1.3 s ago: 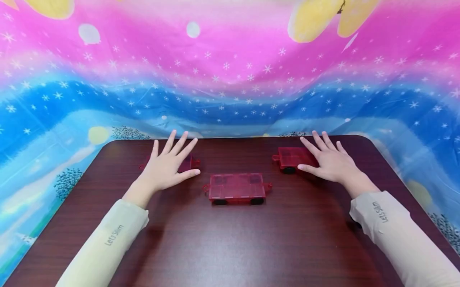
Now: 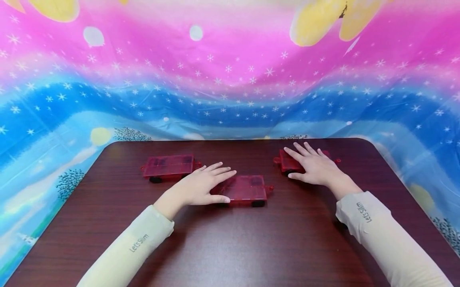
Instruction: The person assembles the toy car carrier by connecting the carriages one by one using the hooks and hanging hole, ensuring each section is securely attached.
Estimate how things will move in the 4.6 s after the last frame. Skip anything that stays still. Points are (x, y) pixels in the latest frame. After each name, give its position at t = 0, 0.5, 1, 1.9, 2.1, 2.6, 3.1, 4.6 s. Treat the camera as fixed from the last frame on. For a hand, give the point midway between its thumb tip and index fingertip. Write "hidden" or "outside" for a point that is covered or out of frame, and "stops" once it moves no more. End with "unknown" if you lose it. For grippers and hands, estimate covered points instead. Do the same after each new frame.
translucent red toy carriage: (305, 161) (306, 162) (308, 163) (316, 170) (316, 171) (314, 178) (309, 183) (306, 188)
right hand: (289, 161) (290, 162) (292, 164) (297, 172) (297, 173) (295, 180) (289, 186) (289, 192)

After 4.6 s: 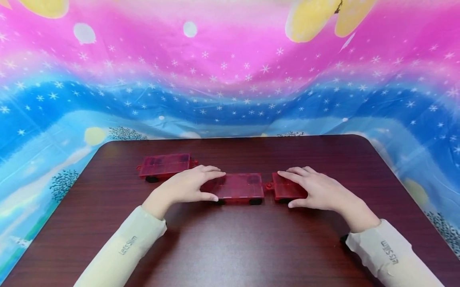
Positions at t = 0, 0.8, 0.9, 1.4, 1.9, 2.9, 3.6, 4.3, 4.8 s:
translucent red toy carriage: (165, 166) (165, 166) (165, 166) (165, 166) (167, 166) (167, 170) (168, 179) (167, 184) (169, 185)
left hand: (223, 188) (190, 174) (187, 171) (182, 164) (184, 165) (186, 168) (186, 178) (187, 185) (189, 187)
right hand: (286, 189) (259, 183) (255, 183) (239, 188) stops

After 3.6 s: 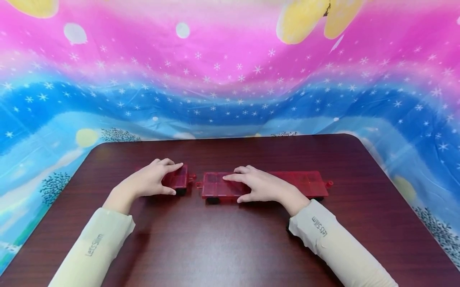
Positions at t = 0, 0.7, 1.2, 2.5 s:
translucent red toy carriage: (162, 179) (161, 185) (163, 186) (167, 189)
left hand: (180, 178) (181, 186) (184, 187) (187, 191)

